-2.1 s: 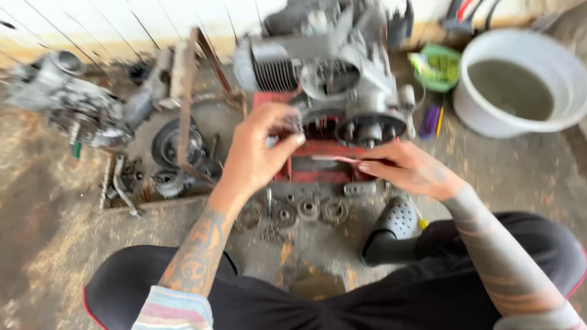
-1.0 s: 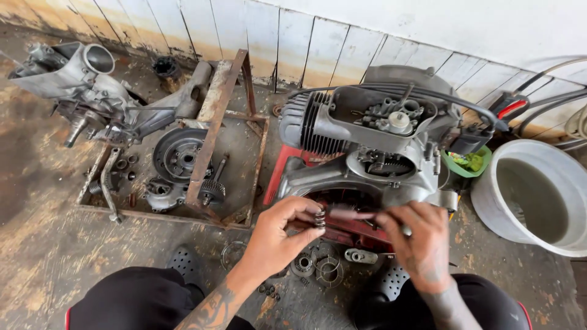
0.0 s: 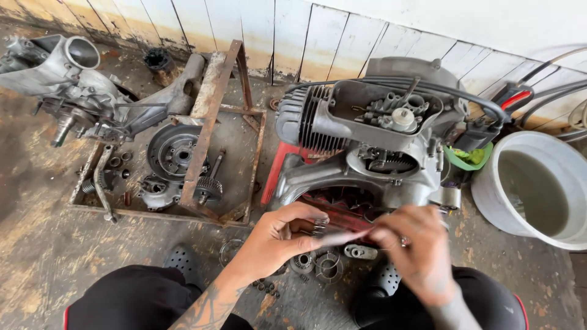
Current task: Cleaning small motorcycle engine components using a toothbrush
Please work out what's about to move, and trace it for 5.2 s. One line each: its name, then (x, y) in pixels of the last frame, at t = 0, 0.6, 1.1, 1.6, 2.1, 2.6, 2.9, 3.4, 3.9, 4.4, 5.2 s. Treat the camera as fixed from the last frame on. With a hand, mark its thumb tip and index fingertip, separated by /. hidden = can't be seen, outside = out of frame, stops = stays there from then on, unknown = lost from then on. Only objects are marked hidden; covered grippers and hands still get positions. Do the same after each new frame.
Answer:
red toothbrush: (362, 234) (376, 226) (383, 218) (366, 231) (385, 228) (378, 234) (376, 221) (372, 221) (368, 226) (366, 234) (370, 234)
small metal coil spring: (319, 228) (324, 227) (320, 223) (334, 232) (325, 229) (336, 231) (336, 232) (328, 233) (323, 228) (324, 226) (329, 229)
left hand: (315, 247)/(323, 221) (326, 243)/(328, 217) (319, 236)/(320, 217) (328, 254)/(334, 222) (321, 248)/(327, 216) (328, 249)/(331, 222) (327, 249)/(334, 226) (320, 249)/(326, 222) (314, 242)/(321, 209) (321, 243)/(317, 202) (325, 243)/(322, 204)
right hand: (369, 233)/(374, 226) (380, 225)/(383, 221) (390, 219)/(393, 211) (373, 232)/(380, 219) (395, 227)/(394, 217) (382, 233)/(376, 232) (381, 222)/(375, 225) (376, 223)/(373, 224) (372, 228)/(370, 226) (374, 234)/(372, 229) (376, 234)/(373, 228)

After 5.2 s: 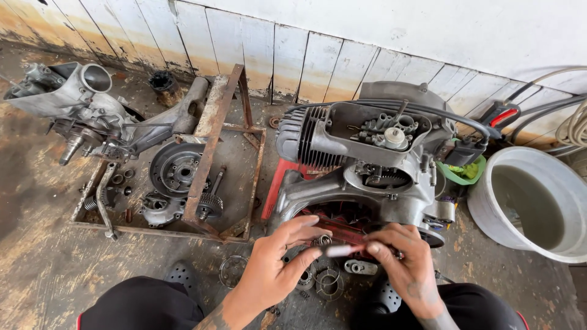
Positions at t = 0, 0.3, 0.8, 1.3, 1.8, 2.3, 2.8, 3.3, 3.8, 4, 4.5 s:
red toothbrush: (363, 248) (360, 240) (363, 240) (349, 243) (339, 247) (351, 242) (355, 240) (355, 238) (357, 236) (353, 238) (353, 238)
small metal coil spring: (323, 242) (321, 238) (321, 232) (312, 225) (308, 231) (309, 232) (314, 236) (312, 241) (311, 239) (311, 240) (312, 235)
left hand: (318, 257)/(316, 218) (320, 253)/(315, 221) (319, 248)/(306, 225) (302, 234)/(305, 215) (298, 232)/(309, 220) (298, 234)/(301, 227) (304, 241)/(315, 227) (303, 245)/(312, 234) (300, 244)/(314, 228) (303, 244)/(313, 232) (305, 243)/(313, 224)
right hand: (368, 248)/(366, 242) (364, 240)/(361, 243) (364, 240)/(357, 247) (355, 244)/(350, 246) (343, 247)/(345, 240) (354, 243)/(354, 241) (356, 238)/(355, 242) (359, 239)/(356, 237) (362, 237)/(359, 238) (358, 240)/(359, 237) (359, 240)/(361, 238)

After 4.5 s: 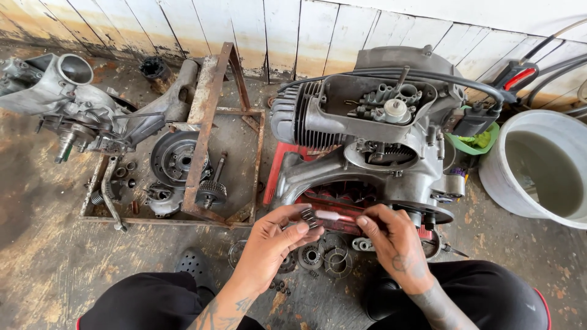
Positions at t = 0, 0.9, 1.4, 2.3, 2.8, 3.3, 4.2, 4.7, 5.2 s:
red toothbrush: (354, 220) (357, 224) (357, 220) (357, 232) (356, 230) (353, 237) (351, 236) (352, 238) (360, 238)
small metal coil spring: (310, 219) (306, 217) (306, 220) (306, 219) (300, 219) (301, 223) (312, 224) (312, 227) (317, 231)
left hand: (303, 228)/(311, 208) (300, 230)/(298, 208) (303, 233)/(301, 214) (306, 237)/(299, 226) (291, 221)/(296, 221) (290, 215)/(293, 222) (309, 232)/(303, 231) (318, 244)/(307, 232) (320, 250)/(312, 230)
right hand: (360, 221)/(363, 220) (363, 226)/(363, 230) (364, 228)/(357, 224) (361, 245)/(356, 231) (362, 242)/(358, 231) (358, 247)/(353, 235) (356, 247)/(351, 235) (358, 249)/(351, 238) (367, 246)/(358, 240)

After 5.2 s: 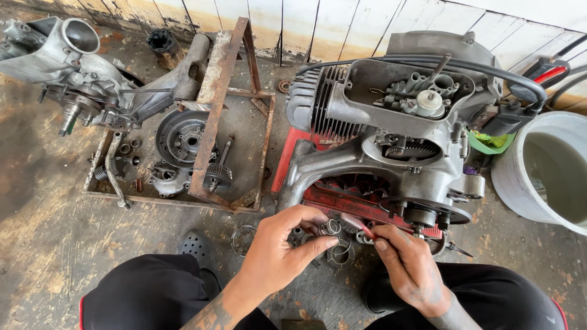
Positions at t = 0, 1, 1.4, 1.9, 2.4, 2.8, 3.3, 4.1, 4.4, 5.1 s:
red toothbrush: (371, 235) (373, 237) (375, 233) (370, 238) (365, 232) (368, 223) (360, 228) (363, 228) (363, 227) (353, 242)
small metal coil spring: (331, 226) (328, 222) (325, 223) (321, 223) (321, 224) (323, 218) (318, 215) (319, 212) (318, 212) (317, 217)
left hand: (333, 246)/(326, 225) (329, 240)/(324, 217) (329, 239)/(326, 216) (324, 239)/(326, 218) (317, 241)/(324, 215) (319, 231)/(322, 212) (317, 232)/(319, 211) (308, 217)/(314, 204) (308, 218)/(313, 204) (313, 225)/(320, 207)
right hand: (379, 244)/(369, 236) (383, 240)/(372, 241) (383, 242)/(375, 237) (375, 250)/(372, 237) (370, 243)/(370, 230) (375, 235)/(372, 227) (365, 237)/(359, 226) (364, 236)/(362, 226) (365, 236)/(364, 225) (360, 251)/(352, 237)

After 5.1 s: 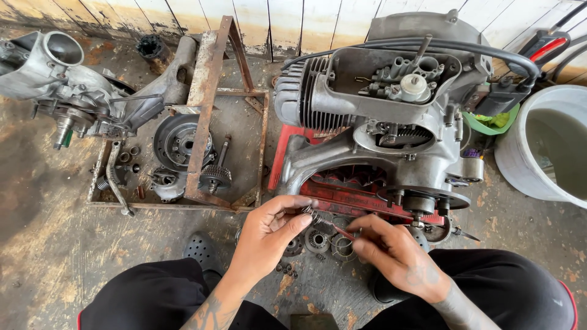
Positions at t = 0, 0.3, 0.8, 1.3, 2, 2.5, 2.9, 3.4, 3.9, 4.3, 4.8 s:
left hand: (307, 222)/(313, 203) (306, 223)/(309, 202) (311, 231)/(316, 211) (305, 223)/(311, 202) (299, 215)/(305, 199) (301, 221)/(310, 201) (297, 216)/(304, 198) (298, 223)/(310, 209) (299, 221)/(308, 205) (300, 223)/(305, 208) (301, 222)/(301, 211)
right hand: (357, 245)/(349, 232) (356, 248)/(361, 236) (363, 251)/(350, 253) (363, 244)/(354, 249) (362, 242)/(364, 227) (356, 250)/(351, 233) (356, 243)/(355, 238) (361, 243)/(355, 261) (363, 245)/(353, 252) (362, 249)/(354, 252) (360, 251)/(357, 248)

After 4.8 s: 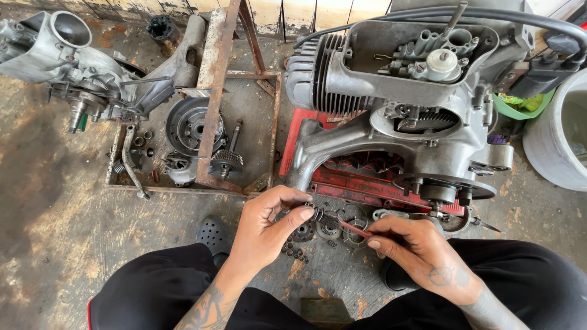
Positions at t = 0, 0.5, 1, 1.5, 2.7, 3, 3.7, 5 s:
small metal coil spring: (314, 213) (310, 221) (305, 226) (307, 222) (313, 216) (313, 219) (321, 221) (316, 216)
left hand: (309, 213)/(310, 202) (307, 214)/(297, 225) (303, 205)/(290, 235) (306, 209)/(302, 229) (307, 226)/(309, 208) (312, 221)/(317, 200) (317, 230)/(322, 207) (311, 221)/(316, 199)
right hand: (373, 243)/(369, 240) (369, 252)/(366, 243) (366, 255)/(363, 244) (367, 252)/(363, 242) (365, 262)/(365, 243) (369, 245)/(376, 234) (373, 244)/(366, 248) (371, 234)/(366, 258)

